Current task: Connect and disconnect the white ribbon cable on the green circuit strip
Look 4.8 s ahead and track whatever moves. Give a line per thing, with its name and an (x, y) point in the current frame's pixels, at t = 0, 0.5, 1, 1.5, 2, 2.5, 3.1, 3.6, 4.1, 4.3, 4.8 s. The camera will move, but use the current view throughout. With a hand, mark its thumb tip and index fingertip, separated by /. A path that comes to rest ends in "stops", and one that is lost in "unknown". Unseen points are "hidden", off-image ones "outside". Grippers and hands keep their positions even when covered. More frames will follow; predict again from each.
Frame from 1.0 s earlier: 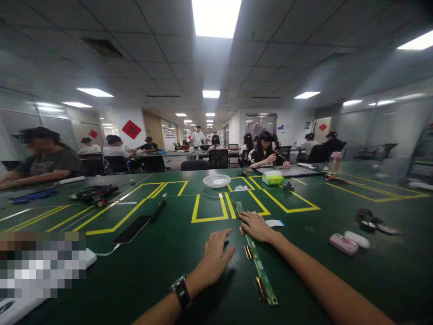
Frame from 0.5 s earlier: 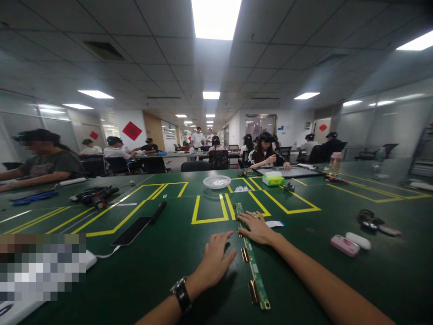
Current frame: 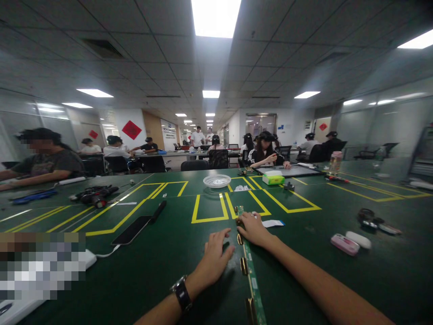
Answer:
green circuit strip: (248, 258) (249, 260) (240, 262) (224, 255) (220, 256) (220, 255) (213, 256) (213, 257) (214, 259) (217, 258) (247, 256)
white ribbon cable: (271, 223) (271, 223) (271, 223) (278, 223) (248, 226) (253, 235) (242, 258) (243, 258) (248, 261) (251, 266) (263, 236)
left hand: (232, 246)/(231, 231) (231, 247)/(230, 231) (223, 228)/(225, 228) (225, 232)/(220, 225) (222, 230)/(218, 223) (223, 231)/(220, 223) (215, 226)/(212, 218) (216, 225)/(214, 217) (220, 229)/(218, 221) (221, 229)/(222, 222) (223, 237)/(220, 224)
right hand: (238, 227)/(237, 222) (239, 226)/(239, 226) (224, 235)/(219, 234) (256, 221)/(250, 214) (247, 226)/(247, 215) (246, 225)/(249, 221) (224, 237)/(227, 244) (223, 240)/(226, 248) (224, 242)/(228, 250) (226, 243)/(230, 248) (248, 222)/(247, 219)

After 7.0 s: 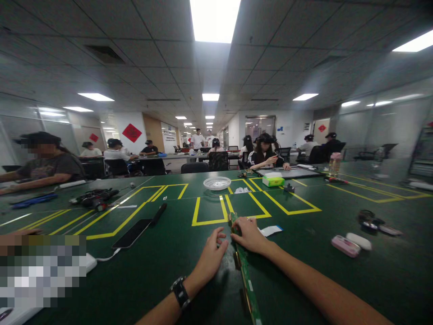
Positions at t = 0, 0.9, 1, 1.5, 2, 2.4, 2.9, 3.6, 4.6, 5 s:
green circuit strip: (243, 262) (222, 257) (222, 258) (217, 256) (216, 257) (216, 257) (217, 259) (245, 248) (252, 236) (250, 236)
white ribbon cable: (269, 230) (276, 228) (277, 229) (245, 261) (242, 266) (246, 265) (247, 263) (265, 236) (279, 225) (279, 225)
left hand: (226, 240)/(224, 229) (227, 235)/(224, 231) (226, 234)/(224, 231) (219, 230)/(218, 230) (218, 230)/(217, 229) (217, 230)/(217, 227) (222, 234)/(222, 229) (225, 244)/(223, 229) (233, 250)/(235, 238) (232, 252)/(234, 234)
right hand: (232, 236)/(234, 230) (249, 232)/(242, 226) (250, 231)/(243, 226) (228, 237)/(230, 236) (223, 238)/(227, 244) (224, 239)/(227, 244) (222, 241)/(227, 247) (253, 219)/(255, 221) (259, 217)/(255, 214) (258, 217)/(253, 213)

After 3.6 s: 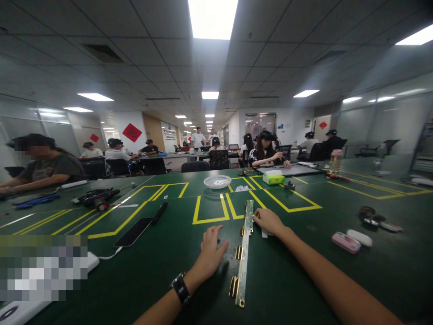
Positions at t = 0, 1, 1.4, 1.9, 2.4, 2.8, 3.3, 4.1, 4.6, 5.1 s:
green circuit strip: (246, 246) (252, 234) (251, 234) (249, 233) (241, 251) (234, 260) (239, 263) (234, 260) (224, 253) (222, 252)
white ribbon cable: (265, 233) (278, 222) stops
left hand: (226, 242)/(224, 227) (233, 248)/(236, 236) (232, 249)/(234, 232) (235, 250)/(235, 232) (232, 245)/(234, 230) (228, 241)/(231, 229) (228, 239)/(230, 228) (225, 232)/(224, 227) (219, 230)/(217, 224) (223, 231)/(217, 221)
right hand: (253, 216)/(256, 219) (260, 214)/(255, 212) (259, 214)/(254, 211) (255, 216)/(252, 208) (236, 230)/(233, 225) (230, 240)/(225, 234) (229, 239)/(227, 230) (226, 237)/(223, 233) (242, 220)/(239, 218) (246, 233)/(245, 232)

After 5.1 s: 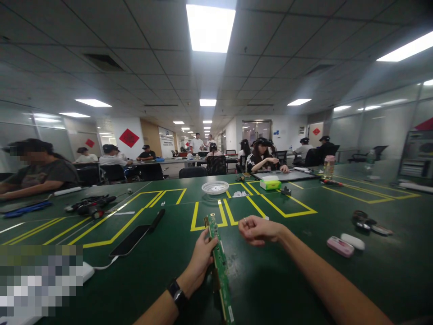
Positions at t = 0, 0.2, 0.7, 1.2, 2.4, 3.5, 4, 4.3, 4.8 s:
green circuit strip: (219, 258) (217, 260) (217, 258) (217, 259) (212, 260) (216, 262) (221, 262) (254, 256) (258, 252)
white ribbon cable: (266, 219) (284, 231) (285, 232) (252, 243) (232, 271) (244, 266) (249, 255) (269, 233) (275, 230)
left hand: (221, 236)/(214, 227) (222, 239)/(218, 229) (222, 239)/(218, 229) (222, 238)/(218, 227) (214, 232)/(212, 225) (220, 236)/(213, 227) (213, 234)/(210, 228) (221, 241)/(219, 230) (226, 247)/(224, 233)
right hand: (243, 238)/(242, 237) (251, 226)/(248, 218) (256, 226)/(255, 220) (242, 229)/(242, 225) (221, 249)/(226, 256) (222, 249)/(228, 259) (228, 242)/(229, 245) (253, 223)/(253, 224) (248, 225)/(243, 222)

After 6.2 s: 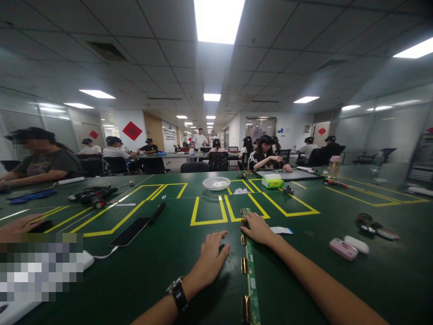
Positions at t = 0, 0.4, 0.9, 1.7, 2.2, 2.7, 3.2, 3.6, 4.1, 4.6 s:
green circuit strip: (250, 258) (253, 263) (234, 263) (217, 258) (212, 258) stops
white ribbon cable: (281, 230) (281, 230) (281, 230) (264, 235) (242, 264) (240, 269) (244, 270) stops
left hand: (229, 245)/(229, 233) (228, 245)/(229, 234) (223, 234)/(225, 228) (222, 236)/(218, 226) (217, 230)/(214, 224) stops
right hand: (241, 228)/(242, 220) (243, 227)/(245, 225) (224, 238)/(219, 234) (255, 224)/(254, 223) (228, 234)/(233, 242) (224, 242)/(230, 248) stops

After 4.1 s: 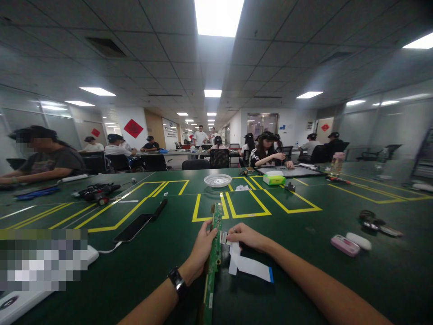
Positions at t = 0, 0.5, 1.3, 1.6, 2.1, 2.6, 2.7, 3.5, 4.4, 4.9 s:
green circuit strip: (214, 254) (214, 255) (231, 257) (249, 254) (250, 254) (250, 253) (248, 253) (240, 258) (241, 263) (225, 260)
white ribbon cable: (246, 265) (245, 265) (247, 245) (258, 234) (268, 227) stops
left hand: (220, 227)/(217, 221) (221, 229)/(219, 221) (218, 229)/(215, 219) (220, 234)/(220, 223) (223, 234)/(223, 224) (227, 239)/(227, 228) (227, 240)/(227, 228) (227, 240)/(228, 228) (226, 238)/(226, 227) (225, 229)/(227, 226)
right hand: (226, 239)/(233, 244) (225, 239)/(233, 245) (235, 230)/(236, 233) (251, 219)/(250, 220) (241, 226)/(236, 224) (240, 227)/(234, 219) (239, 228)/(233, 219) (234, 231)/(233, 221) (233, 233)/(233, 227) (223, 238)/(218, 229)

